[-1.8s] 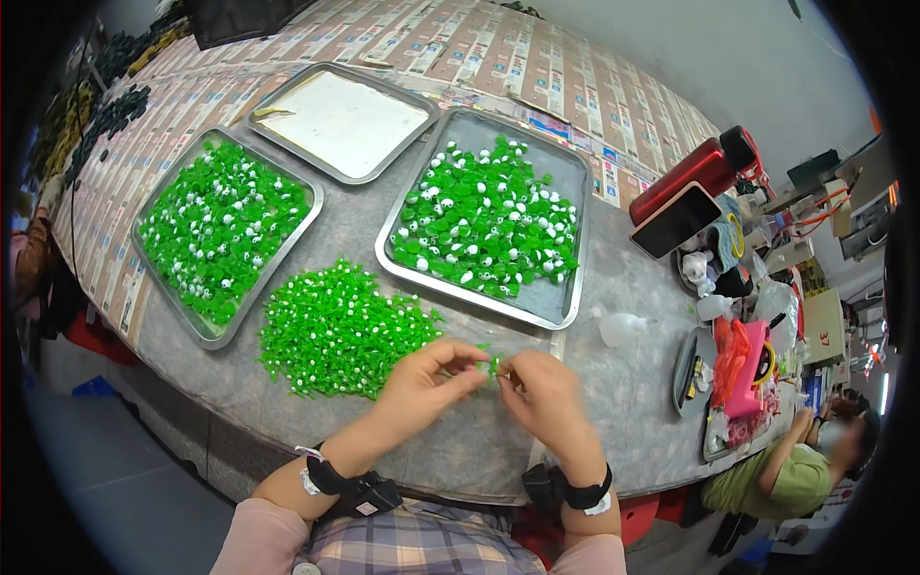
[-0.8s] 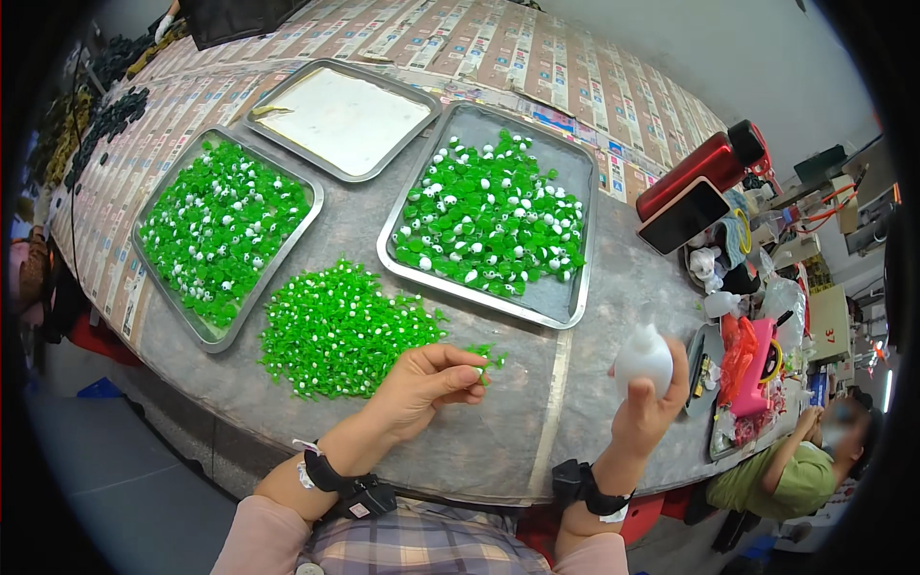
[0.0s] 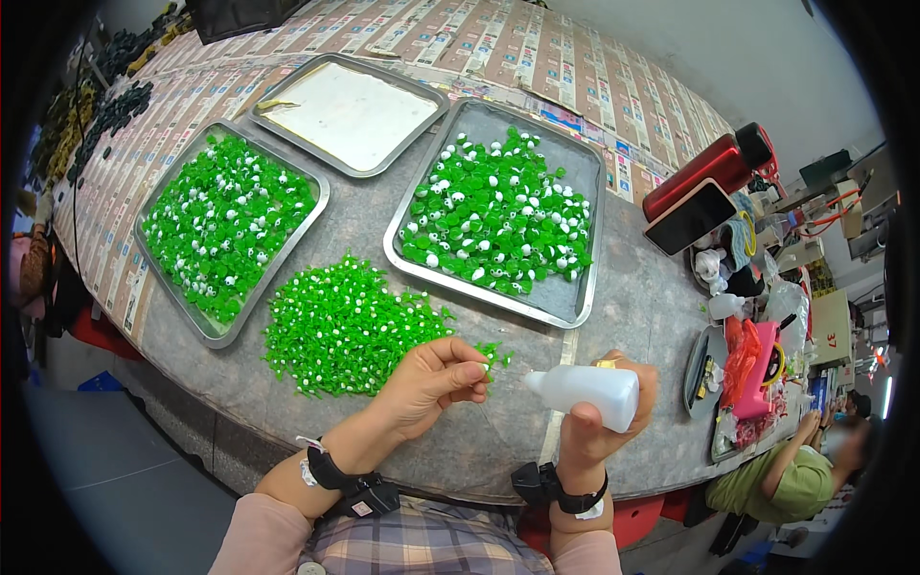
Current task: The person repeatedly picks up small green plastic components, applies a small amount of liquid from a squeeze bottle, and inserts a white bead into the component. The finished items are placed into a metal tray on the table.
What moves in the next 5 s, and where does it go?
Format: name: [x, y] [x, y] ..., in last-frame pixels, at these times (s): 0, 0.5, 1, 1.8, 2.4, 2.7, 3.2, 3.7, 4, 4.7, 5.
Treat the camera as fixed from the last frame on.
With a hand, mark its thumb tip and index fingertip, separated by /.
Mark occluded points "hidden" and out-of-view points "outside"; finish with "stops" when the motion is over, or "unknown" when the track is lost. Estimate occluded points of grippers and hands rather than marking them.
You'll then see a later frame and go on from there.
translucent white squeeze bottle: [589, 392] [594, 388] [596, 394] [637, 332] stops
small green plastic component: [487, 368] [485, 366] [486, 363] [483, 356] [475, 349] [477, 357] [488, 365] [490, 372] [491, 366] [495, 376] [493, 374]
white bead piece with green trim: hidden hidden hidden hidden [481, 273] [499, 317] [501, 363] [499, 369] [509, 364] [505, 373] [502, 371]
left hand: [476, 366]/[480, 363] [476, 364]/[476, 366] [476, 366]/[478, 356] [470, 358]/[473, 350] [461, 348]/[464, 340] [466, 359]/[470, 350] [476, 367]/[482, 359] [480, 375]/[483, 365] [478, 367]/[483, 361] [487, 382]/[485, 371] [487, 381]/[483, 373]
right hand: [558, 419]/[609, 369] [570, 412]/[616, 366] [585, 420]/[614, 374] [637, 333]/[653, 315] [490, 285]/[490, 268] [506, 327]/[510, 306] [511, 370]/[509, 348] [509, 374]/[500, 360] [512, 373]/[512, 352] [512, 380]/[505, 355] [507, 376]/[499, 355]

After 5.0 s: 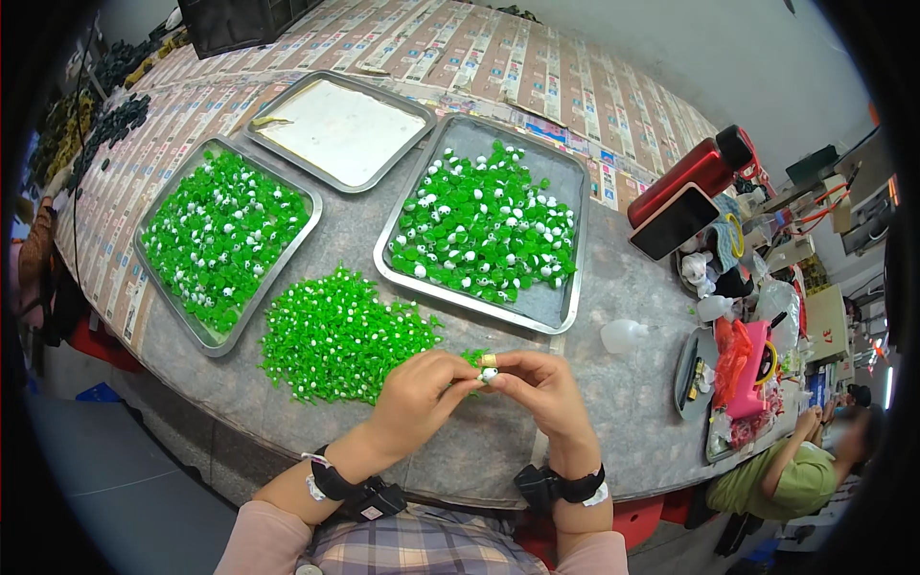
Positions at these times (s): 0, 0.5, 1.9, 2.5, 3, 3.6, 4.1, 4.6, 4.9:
translucent white squeeze bottle: [621, 336] [621, 336] [623, 366] [574, 389] [582, 385] [578, 389] [640, 319] [619, 330] [619, 330]
small green plastic component: hidden [491, 357] [477, 364] [475, 369] [475, 368] [476, 366] [467, 358] stops
left hand: [475, 385]/[470, 377] [217, 252]/[234, 231] [461, 365]/[472, 354] [463, 367]/[467, 364] [465, 368]/[466, 368] [466, 372]/[465, 360] [457, 361]/[459, 352] stops
right hand: [494, 379]/[486, 360] [503, 365]/[507, 351] [613, 388]/[635, 350] [552, 408]/[595, 372] [567, 405]/[602, 368] [579, 406]/[595, 376] [630, 325]/[645, 310] [592, 312]/[600, 300] [520, 299]/[522, 288]

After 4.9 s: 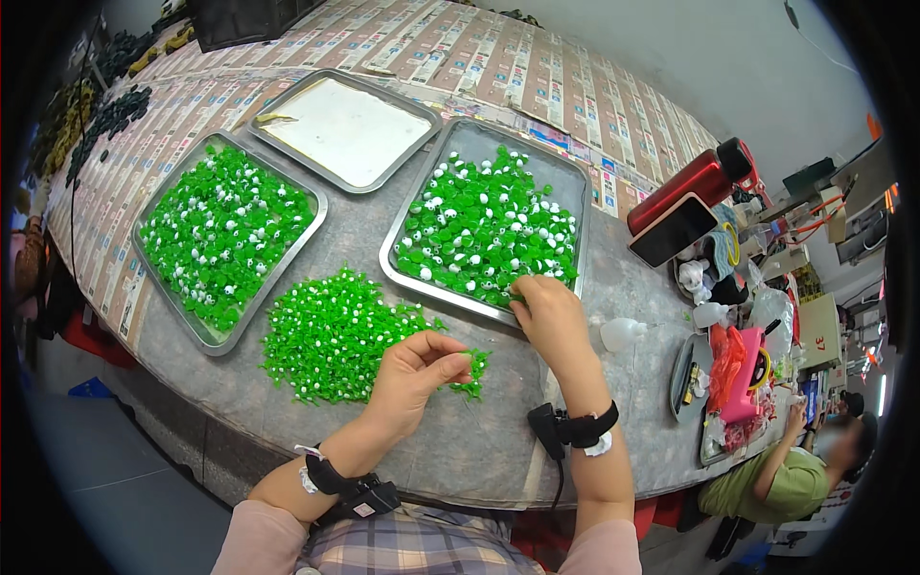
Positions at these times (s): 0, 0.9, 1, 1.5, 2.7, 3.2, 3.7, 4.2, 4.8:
translucent white squeeze bottle: [620, 335] [620, 335] [620, 335] [620, 335] [620, 335] [620, 335] [620, 335] [623, 333] [583, 392]
small green plastic component: [471, 355] [479, 363] [480, 364] [481, 378] hidden hidden hidden hidden hidden
white bead piece with green trim: [513, 295] [496, 366] [495, 366] [492, 375] hidden hidden hidden hidden hidden
small green plastic component: hidden hidden hidden hidden [520, 376] [522, 376] [499, 395] [484, 369] [478, 372]
left hand: [460, 358]/[461, 350] [466, 366]/[469, 359] [468, 366]/[470, 361] [477, 385]/[472, 375] [459, 352]/[471, 345] [464, 364]/[471, 364] [486, 402]/[499, 388] [470, 371]/[482, 357] [467, 373]/[467, 368]
right hand: [520, 304]/[523, 292] [502, 375]/[505, 355] [501, 376]/[503, 356] [499, 380]/[492, 359] [541, 360]/[544, 350] [534, 382]/[540, 372] [519, 391]/[519, 385] [612, 336]/[629, 320] [574, 417]/[603, 375]

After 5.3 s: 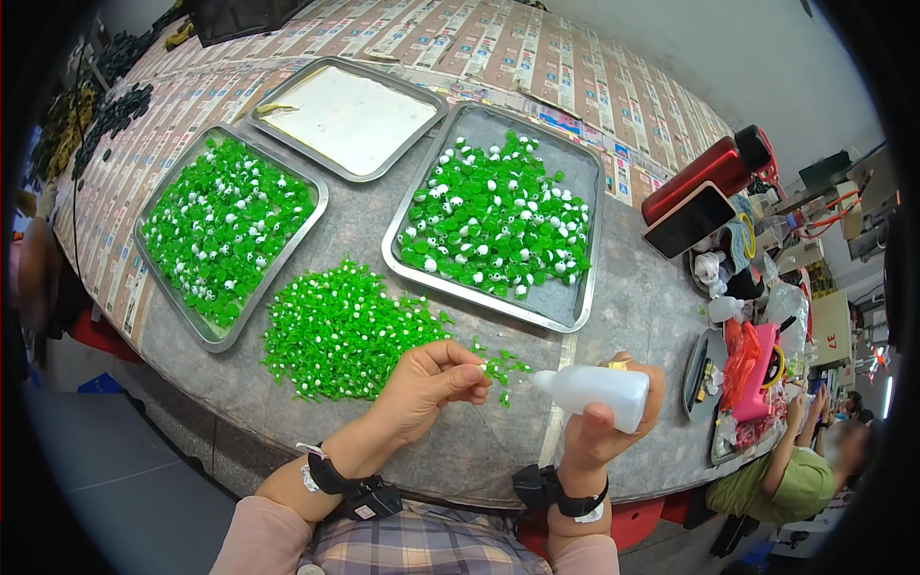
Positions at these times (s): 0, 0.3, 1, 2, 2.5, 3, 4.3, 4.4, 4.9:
translucent white squeeze bottle: [599, 392] [597, 390] [610, 393] [639, 335] stops
small green plastic component: [486, 369] [486, 369] [486, 366] [481, 356] [491, 374] [494, 381] [329, 266] [329, 266] hidden
white bead piece with green trim: hidden hidden hidden [521, 288] [500, 368] [502, 375] [332, 263] [332, 263] hidden
left hand: [475, 369]/[475, 368] [476, 370]/[477, 368] [475, 373]/[474, 361] [470, 359]/[473, 352] [481, 378]/[484, 371] [482, 384]/[485, 374] [351, 301]/[361, 293] [297, 275]/[310, 263] [482, 366]/[489, 342]
right hand: [578, 413]/[617, 371] [586, 412]/[618, 370] [609, 400]/[633, 372] [532, 294]/[533, 283] [508, 381]/[515, 362] [508, 381]/[507, 367] [546, 358]/[547, 346] [546, 360]/[549, 349] [535, 369]/[542, 361]

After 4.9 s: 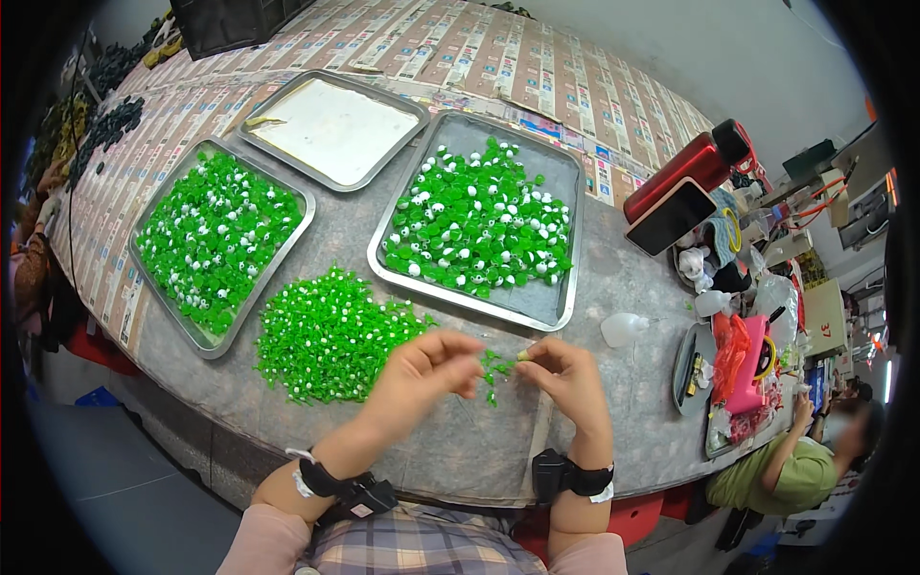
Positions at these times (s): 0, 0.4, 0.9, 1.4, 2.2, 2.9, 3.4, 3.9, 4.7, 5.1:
translucent white squeeze bottle: [621, 329] [621, 329] [624, 330] [618, 380] [585, 389] [582, 392] [647, 317] [620, 329] stops
small green plastic component: [510, 365] [499, 378] [471, 354] [472, 363] [477, 365] [479, 364] [468, 353] [466, 350] [475, 363] [481, 369]
left hand: [466, 363]/[473, 340] [487, 389]/[492, 363] [455, 354]/[463, 347] [463, 364]/[465, 357] [466, 364]/[469, 363] [469, 372]/[468, 360] [459, 357]/[461, 348] [455, 353]/[458, 346] [468, 368]/[471, 358] [469, 370]/[471, 360]
right hand: [521, 367]/[528, 360] [510, 368]/[512, 372] [617, 330]/[639, 316] [608, 406]/[635, 359] [557, 411]/[601, 367] [567, 411]/[600, 368] [641, 323]/[653, 309] [612, 308]/[627, 286] [496, 371]/[499, 346] [503, 370]/[503, 348]

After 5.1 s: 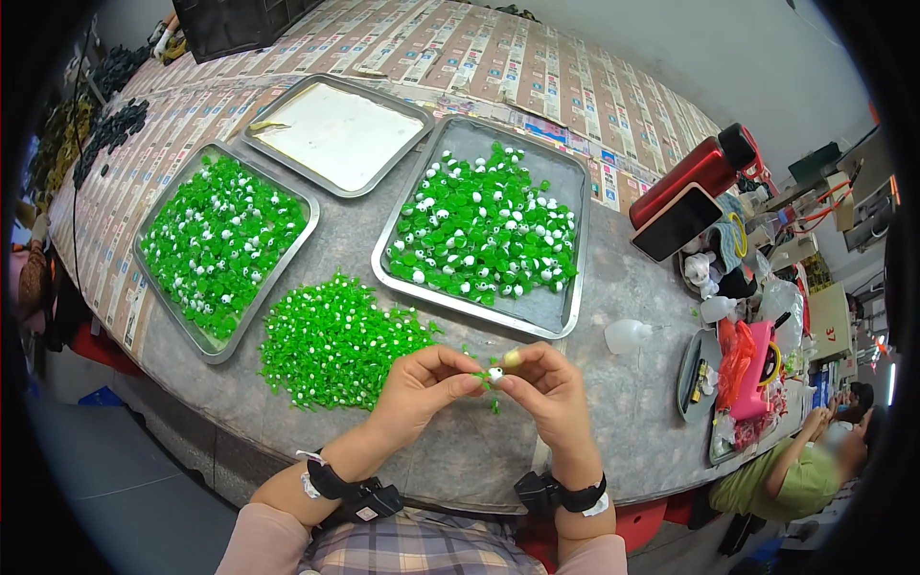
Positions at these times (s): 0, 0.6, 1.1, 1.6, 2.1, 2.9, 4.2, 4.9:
translucent white squeeze bottle: [624, 336] [624, 336] [624, 336] [624, 336] [624, 336] [624, 336] [587, 398] [584, 399]
small green plastic component: hidden hidden hidden [511, 371] [509, 370] [477, 365] stops
left hand: [471, 378]/[473, 369] [468, 373]/[469, 366] [477, 389]/[473, 379] [385, 326]/[388, 322] [414, 342]/[421, 314] [467, 370]/[473, 358] [466, 364]/[467, 365] [467, 371]/[470, 361]
right hand: [506, 379]/[506, 357] [496, 381]/[500, 359] [501, 388]/[495, 367] [526, 356]/[525, 342] [513, 382]/[519, 370] [636, 332]/[657, 320] [570, 419]/[605, 379] [582, 418]/[605, 380]

